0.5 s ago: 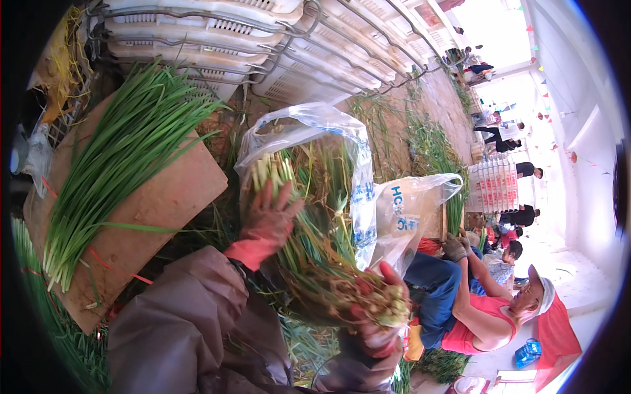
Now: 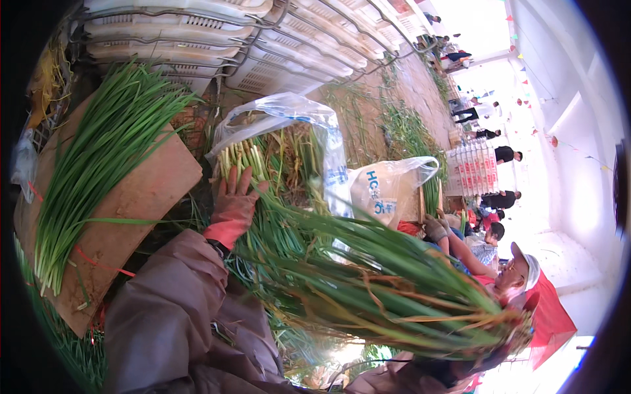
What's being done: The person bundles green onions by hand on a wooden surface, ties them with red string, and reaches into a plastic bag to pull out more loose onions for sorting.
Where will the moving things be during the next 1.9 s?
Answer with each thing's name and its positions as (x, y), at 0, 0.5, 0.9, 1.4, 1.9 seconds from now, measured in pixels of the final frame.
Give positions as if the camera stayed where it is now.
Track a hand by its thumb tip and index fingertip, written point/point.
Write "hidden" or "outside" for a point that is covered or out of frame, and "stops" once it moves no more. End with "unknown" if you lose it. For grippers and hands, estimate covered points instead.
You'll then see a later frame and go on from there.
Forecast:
bunch of untrimmed green onions: (404, 291) (491, 268) (312, 263) (295, 282) (325, 306)
left hand: (249, 203)/(266, 183) (260, 198)/(260, 173) (280, 307)/(309, 308) (274, 331)/(286, 321) (263, 379)/(279, 339)
right hand: (508, 291)/(514, 268) (566, 330)/(573, 310) (307, 323)/(332, 310) (303, 364)/(298, 346) (339, 320)/(331, 298)

